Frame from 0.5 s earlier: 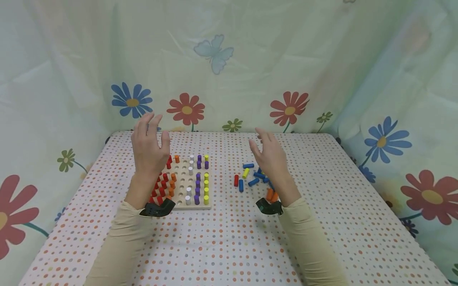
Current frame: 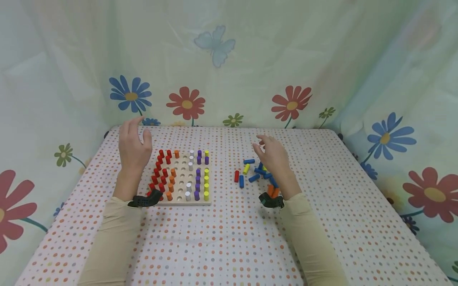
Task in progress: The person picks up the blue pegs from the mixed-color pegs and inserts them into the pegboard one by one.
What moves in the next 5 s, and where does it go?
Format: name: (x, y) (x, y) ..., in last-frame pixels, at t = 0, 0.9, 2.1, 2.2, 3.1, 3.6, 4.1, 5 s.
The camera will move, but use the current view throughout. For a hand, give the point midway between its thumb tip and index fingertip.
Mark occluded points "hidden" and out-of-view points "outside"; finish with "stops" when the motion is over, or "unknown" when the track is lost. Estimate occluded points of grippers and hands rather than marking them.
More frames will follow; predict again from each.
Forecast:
wooden pegboard with colored pegs: (182, 179) (182, 179) (182, 179) (182, 179) (182, 179) (182, 179) (183, 177) (190, 169)
left hand: (155, 122) (154, 131) (158, 144) (156, 147) (164, 185) (168, 187) (170, 186) (179, 177)
right hand: (266, 141) (267, 143) (269, 147) (270, 148) (269, 149) (269, 149) (268, 152) (269, 157)

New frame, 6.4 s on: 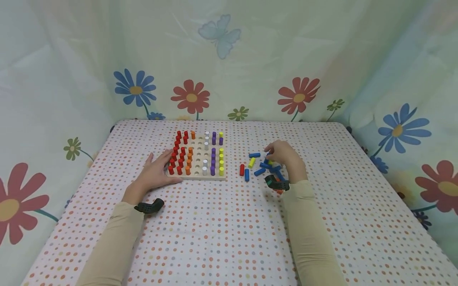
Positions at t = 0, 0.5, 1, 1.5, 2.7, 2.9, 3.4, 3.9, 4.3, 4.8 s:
blue peg: (266, 160) (263, 157) (253, 152) (237, 141) (198, 169) stops
right hand: (276, 155) (274, 152) (265, 147) (247, 140) (206, 167) (205, 169) stops

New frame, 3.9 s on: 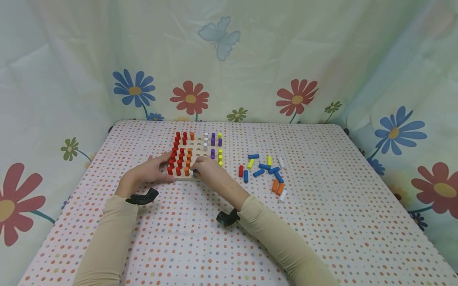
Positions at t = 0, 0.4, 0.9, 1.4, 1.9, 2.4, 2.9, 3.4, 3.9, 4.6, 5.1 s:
right hand: (202, 172) (203, 171) (203, 172) (203, 173) (210, 162) (243, 141) (265, 145) (265, 154) (264, 155) (263, 151) (260, 151)

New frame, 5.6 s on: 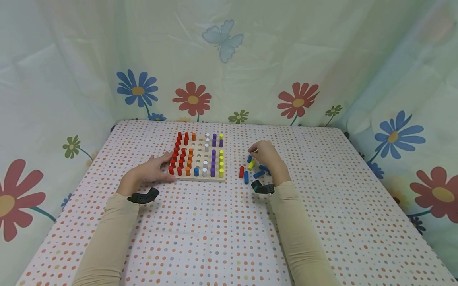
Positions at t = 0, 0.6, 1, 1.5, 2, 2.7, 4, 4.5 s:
blue peg: (250, 158) (249, 158) (247, 151) (229, 146) (207, 155) (199, 166) stops
right hand: (259, 153) (259, 154) (257, 148) (240, 144) (218, 154) (208, 166) stops

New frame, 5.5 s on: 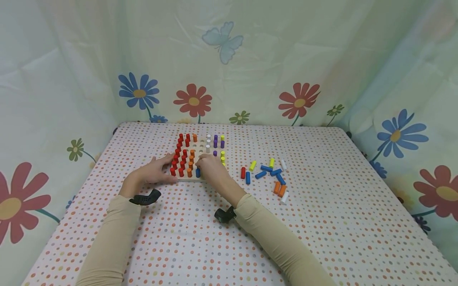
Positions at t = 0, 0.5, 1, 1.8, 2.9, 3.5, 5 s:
blue peg: (248, 178) (248, 178) (248, 178) (248, 178) (244, 177) (245, 171) (236, 154)
right hand: (208, 166) (209, 166) (224, 157) (256, 176) (256, 179) (255, 173) (246, 152)

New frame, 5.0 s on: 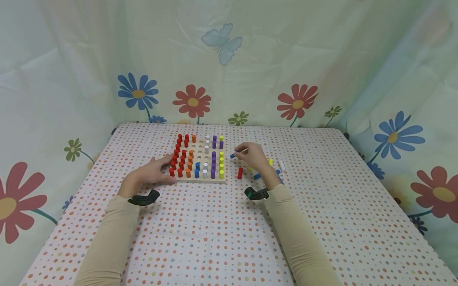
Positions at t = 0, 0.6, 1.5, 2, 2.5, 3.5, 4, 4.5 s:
blue peg: (235, 155) (231, 149) (209, 151) (200, 157) stops
right hand: (245, 152) (245, 145) (221, 149) (212, 156) stops

